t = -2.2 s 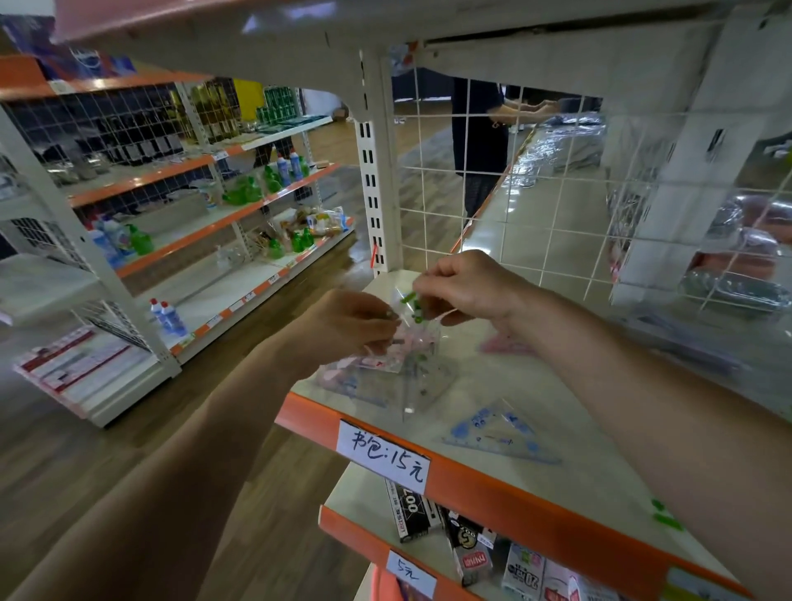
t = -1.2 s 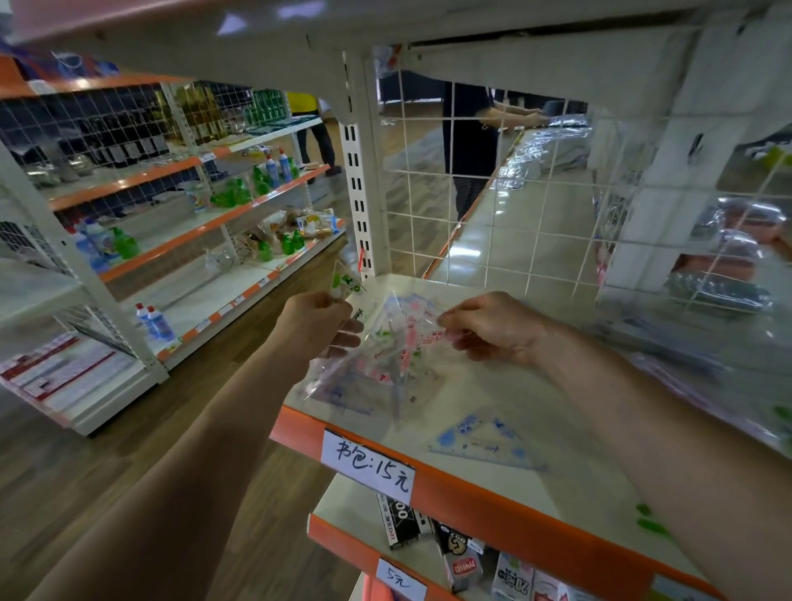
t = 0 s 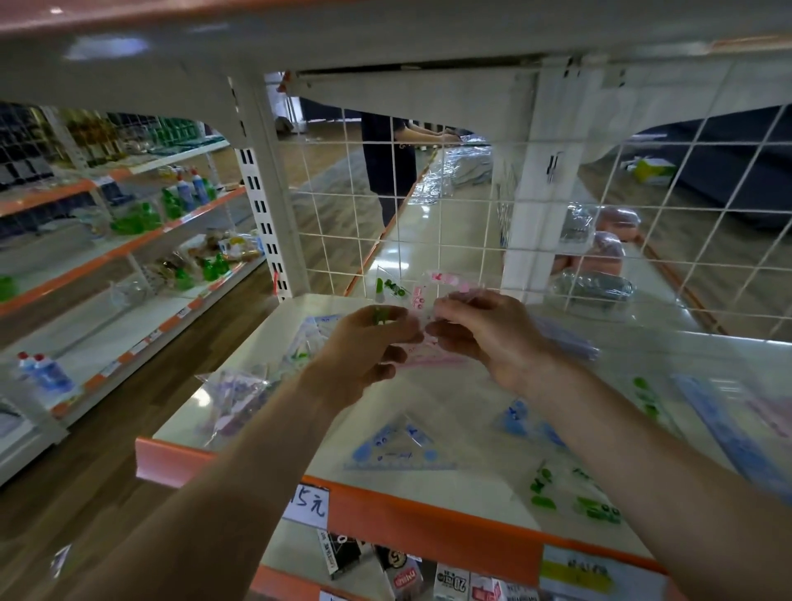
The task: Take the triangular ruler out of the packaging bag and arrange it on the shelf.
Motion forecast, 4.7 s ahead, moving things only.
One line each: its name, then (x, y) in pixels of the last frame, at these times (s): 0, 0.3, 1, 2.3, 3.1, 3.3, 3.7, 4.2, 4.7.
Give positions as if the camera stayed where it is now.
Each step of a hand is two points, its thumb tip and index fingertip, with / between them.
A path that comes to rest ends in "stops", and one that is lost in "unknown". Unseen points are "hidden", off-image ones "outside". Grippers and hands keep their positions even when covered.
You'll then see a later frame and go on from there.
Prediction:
long green-patterned triangular ruler: (390, 295) (379, 290) (339, 296) (565, 438) (580, 492) stops
small pink triangular ruler: (437, 295) (429, 313) (427, 349) stops
small pink triangular ruler: (318, 407) (318, 407) (318, 407) (318, 407) (318, 407) (318, 407) (318, 407) (318, 407) (297, 403)
left hand: (420, 325)/(417, 324) (402, 327)/(393, 318) (350, 312)/(354, 311) (494, 368)/(505, 363) (433, 367)/(441, 354) (329, 362)/(337, 351) (285, 396)/(289, 362) (302, 412)/(304, 377) (304, 413)/(306, 359)
right hand: (431, 310)/(433, 305) (455, 324)/(448, 296) (443, 341)/(445, 346) (608, 434)/(597, 421) (483, 426)/(466, 400) (401, 424)/(388, 381) (338, 404)/(328, 360) (327, 413)/(343, 397) (312, 422)/(330, 389)

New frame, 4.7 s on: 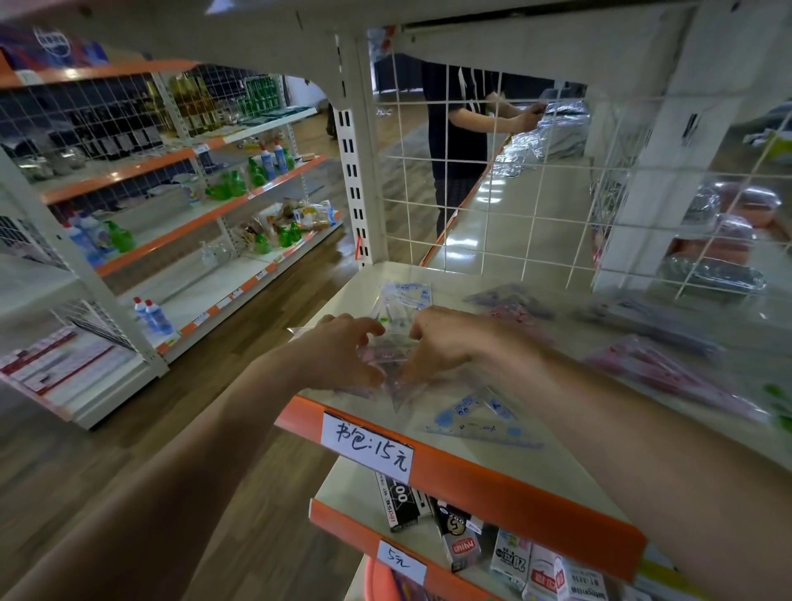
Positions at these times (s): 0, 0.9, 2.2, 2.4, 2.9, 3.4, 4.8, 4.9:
small pink triangular ruler: (389, 362) (516, 308) (477, 298) (487, 288) (469, 264) (465, 268) (506, 319) (503, 326)
small clear purple triangular ruler: (401, 378) (569, 297) (535, 288) (531, 291) (515, 287) (507, 294) stops
left hand: (386, 374)/(390, 323) (494, 299)/(511, 300) (467, 288)/(485, 294) (490, 279)/(499, 290) (458, 261)/(465, 263) (463, 286)/(468, 273) (487, 322)/(477, 298) (445, 301)/(444, 282)
right hand: (395, 383)/(411, 354) (584, 278)/(573, 287) (549, 289)/(535, 301) (545, 293)/(532, 300) (532, 278)/(533, 260) (531, 271)/(525, 270) (524, 323)/(530, 311) (511, 310)/(517, 304)

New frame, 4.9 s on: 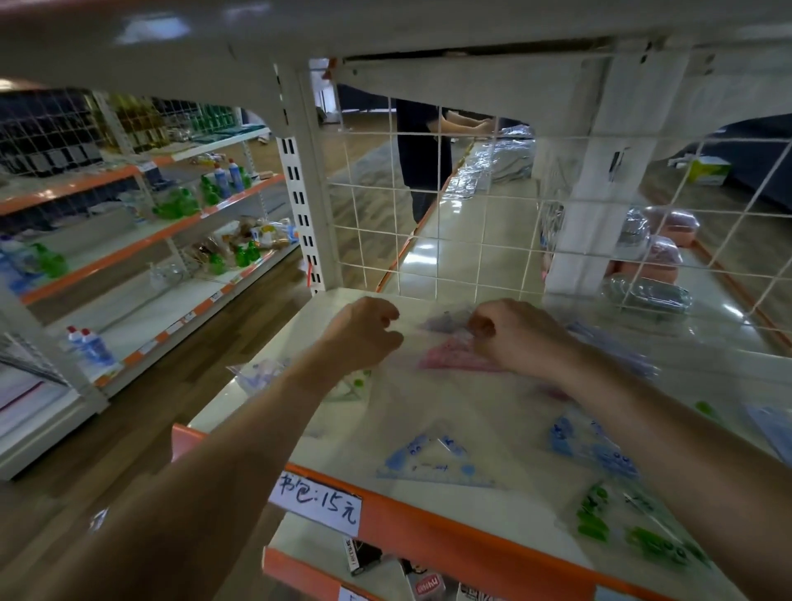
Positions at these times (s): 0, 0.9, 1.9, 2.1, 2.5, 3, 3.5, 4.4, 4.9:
long clear purple triangular ruler: hidden (338, 360) (343, 358) (334, 362) (341, 370) (367, 333) (480, 300) (617, 351) (591, 338)
small pink triangular ruler: hidden (272, 394) (272, 394) (272, 394) (272, 394) (268, 336) (452, 341) (541, 361) (515, 347)
small clear purple triangular ruler: hidden hidden hidden hidden (289, 406) (275, 322) (444, 330) (531, 349) (512, 328)
left hand: (397, 331)/(397, 310) (309, 348)/(316, 335) (293, 354)/(303, 337) (290, 390)/(300, 349) (286, 356)/(301, 331) (255, 309)/(276, 291) (436, 311)/(466, 315) (535, 330)/(542, 329) (507, 324)/(518, 321)
right hand: (462, 340)/(469, 332) (336, 359)/(361, 328) (355, 340)/(357, 340) (323, 351)/(325, 362) (339, 354)/(338, 362) (382, 322)/(373, 339) (497, 305)/(503, 300) (679, 377)/(675, 372) (647, 341)/(650, 359)

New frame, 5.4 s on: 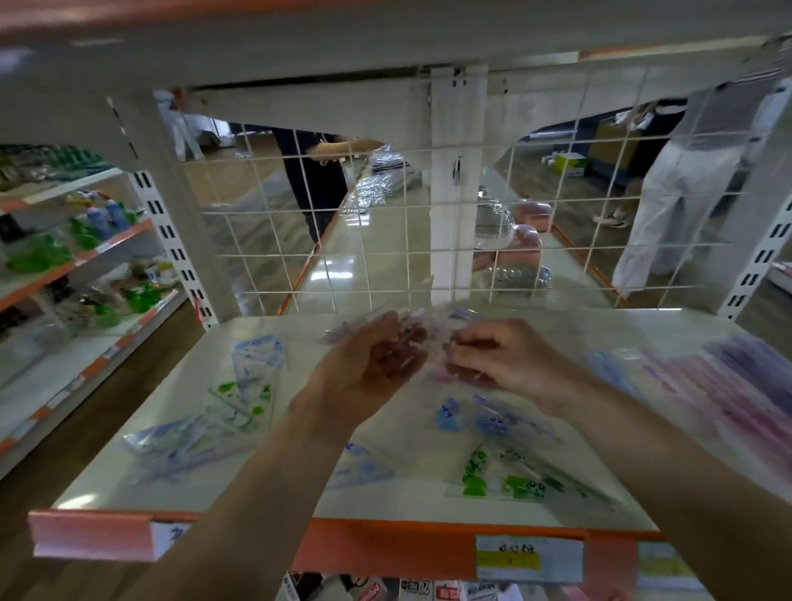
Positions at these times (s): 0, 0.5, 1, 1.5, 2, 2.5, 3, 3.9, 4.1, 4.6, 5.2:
small pink triangular ruler: (427, 341) (418, 324) (385, 340) (368, 354) (350, 348) (357, 360) stops
small clear purple triangular ruler: (406, 331) (394, 331) (367, 350) (340, 369) (264, 342) (347, 331) (416, 330) (371, 345) (362, 326) (354, 332) (354, 332)
left hand: (404, 322)/(409, 321) (381, 333)/(384, 323) (388, 338)/(410, 338) (349, 348)/(360, 349) (247, 338)/(256, 336) (320, 324)/(341, 316) (370, 335)/(381, 326) (338, 364)/(341, 349) (327, 341)/(334, 330) (297, 318)/(310, 307) (214, 392)/(216, 373)
right hand: (448, 356)/(444, 356) (441, 339)/(434, 331) (382, 380)/(389, 376) (392, 364)/(391, 353) (373, 347)/(376, 344) (369, 312)/(362, 321) (453, 321)/(446, 321) (396, 358)/(396, 337) (372, 337)/(388, 338) (380, 322)/(396, 320) (219, 413)/(240, 383)

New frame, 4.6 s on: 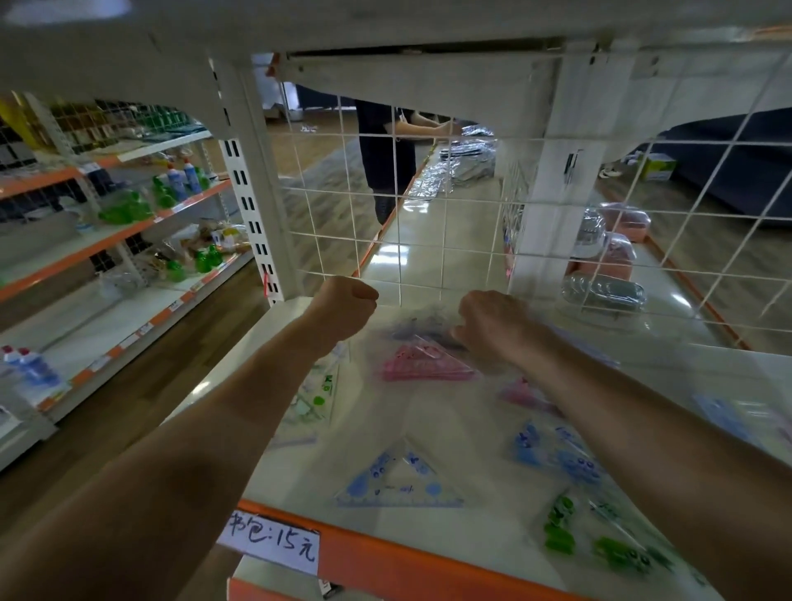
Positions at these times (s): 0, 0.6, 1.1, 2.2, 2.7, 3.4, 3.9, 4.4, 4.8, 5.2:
small clear purple triangular ruler: hidden (268, 422) (269, 411) (440, 348) (446, 354) (443, 306) (436, 327) hidden hidden hidden
small green-patterned triangular ruler: (261, 408) (261, 408) (261, 406) (362, 357) (350, 353) (369, 318) (371, 330) (388, 347) (405, 351) (463, 349)
left hand: (367, 308)/(382, 299) (280, 375)/(282, 354) (277, 441)/(270, 361) (333, 363)/(347, 358) (315, 360)/(326, 353) (336, 330)/(345, 324) (339, 336)/(349, 330) (372, 342)/(389, 340) (375, 359)/(394, 349) (413, 348)/(429, 343)
right hand: (452, 325)/(469, 324) (286, 400)/(306, 370) (269, 439)/(291, 394) (474, 356)/(467, 361) (478, 361)/(467, 369) (475, 303)/(466, 305) (465, 309)/(461, 318) (398, 342)/(397, 332) (435, 351)/(425, 319) (494, 343)/(494, 332)

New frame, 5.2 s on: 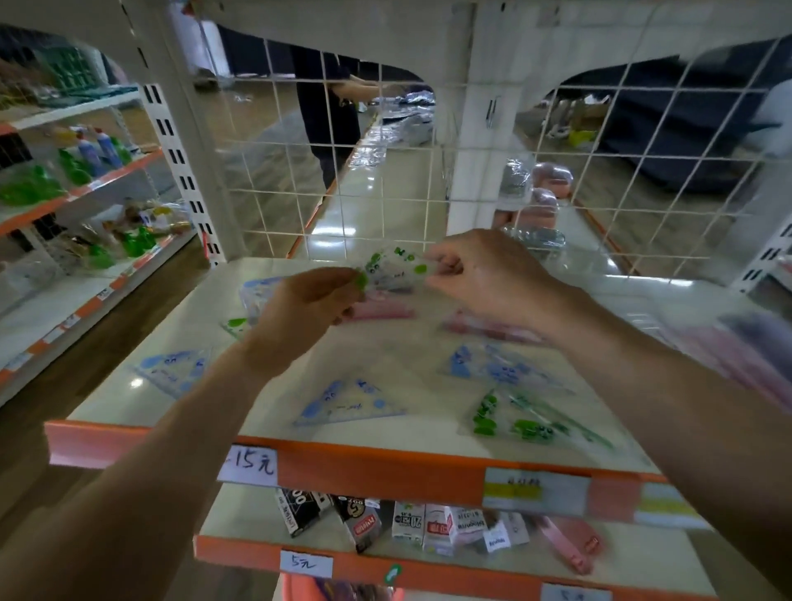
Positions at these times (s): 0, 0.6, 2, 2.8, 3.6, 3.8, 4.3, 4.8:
small green-patterned triangular ruler: (394, 270) (543, 352) hidden (364, 336) stops
small green-patterned triangular ruler: (236, 327) (236, 327) (236, 327) (236, 327) (233, 311) (304, 288) (386, 264) (369, 329)
left hand: (354, 284)/(368, 278) (496, 362)/(494, 338) (240, 333)/(241, 307) (251, 349)/(235, 323) (202, 282)/(221, 288) (270, 281)/(282, 276) (350, 280)/(354, 265) (342, 333)/(350, 319)
right hand: (425, 272)/(426, 264) (555, 363)/(550, 346) (298, 329)/(297, 330) (268, 342)/(271, 345) (264, 346)/(274, 355) (316, 311)/(325, 285) (418, 273)/(409, 250) (400, 332)/(419, 335)

